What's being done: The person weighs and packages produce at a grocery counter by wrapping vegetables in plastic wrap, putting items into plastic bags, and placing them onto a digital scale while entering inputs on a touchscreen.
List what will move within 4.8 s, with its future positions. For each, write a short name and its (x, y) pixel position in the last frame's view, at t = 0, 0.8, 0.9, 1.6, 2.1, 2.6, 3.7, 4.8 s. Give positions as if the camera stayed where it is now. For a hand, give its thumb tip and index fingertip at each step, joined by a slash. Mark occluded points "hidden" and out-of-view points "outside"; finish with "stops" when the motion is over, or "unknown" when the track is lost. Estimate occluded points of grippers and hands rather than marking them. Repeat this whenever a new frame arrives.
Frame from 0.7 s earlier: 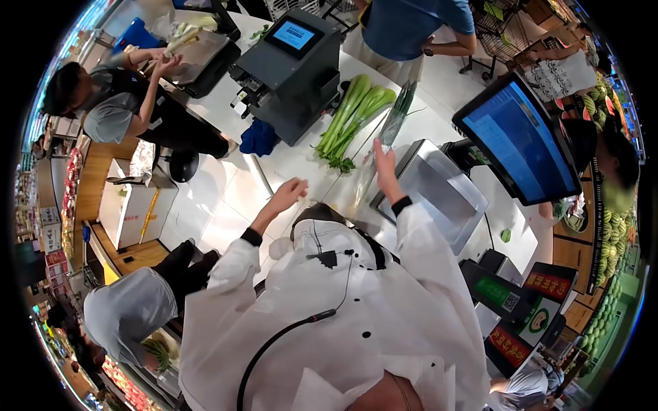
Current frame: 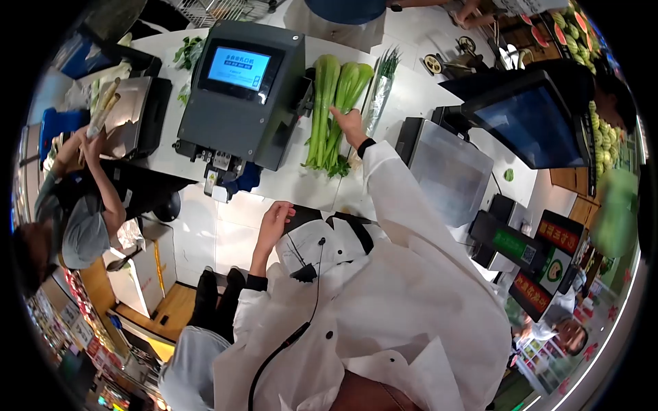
large leafy celery bunch: (343, 111) (401, 150) (416, 167) (463, 197) (462, 184) (459, 190) stops
slim celery bunch: (322, 108) (322, 108) (322, 108) (370, 154) (443, 181) (443, 187) stops
left hand: (286, 205)/(293, 206) (323, 160)/(307, 149) (332, 138)/(304, 124) (379, 178)/(368, 168) (451, 203)/(438, 195) (402, 212)/(399, 208) (437, 219)/(436, 216) (464, 272)/(465, 268)
right hand: (332, 108)/(349, 110) (405, 151)/(398, 141) (419, 170)/(414, 158) (463, 201)/(464, 191) (463, 188)/(472, 176) (491, 227)/(498, 221) (461, 283)/(464, 283) (474, 283)/(478, 283)

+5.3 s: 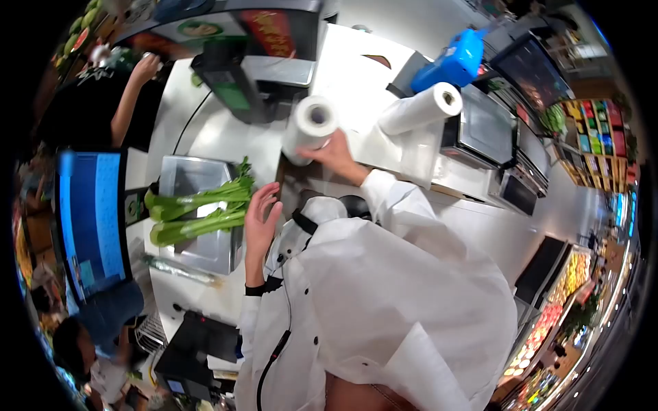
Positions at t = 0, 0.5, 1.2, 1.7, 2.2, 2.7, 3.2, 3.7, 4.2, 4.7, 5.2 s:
small roll of plastic bags: (308, 129) (313, 119) (322, 114) stops
large roll of plastic bags: (419, 110) (419, 110) (419, 110) (419, 110) (423, 110) (396, 190) (386, 192) (418, 124) (406, 132) stops
clear plastic bag: hidden hidden hidden hidden (436, 155) (486, 205) (480, 261) (412, 267) (381, 212) (276, 274) (246, 329)
left hand: (280, 204)/(272, 185) (251, 228)/(248, 217) (260, 226)/(259, 216) (386, 174)/(370, 133) (423, 132)/(411, 100) (386, 148)/(416, 162) (400, 185)/(396, 161) (423, 145)/(408, 111) (377, 172)/(364, 151) (278, 280)/(272, 274) (242, 346)/(247, 344)
right hand: (300, 147)/(310, 123) (311, 117)/(325, 97) (320, 133)/(334, 115) (426, 136)/(439, 130) (453, 145)/(448, 147) (556, 181)/(552, 173) (522, 272)/(514, 275) (430, 249)/(426, 253) (358, 180)/(354, 184) (281, 276)/(272, 269) (262, 310)/(251, 307)

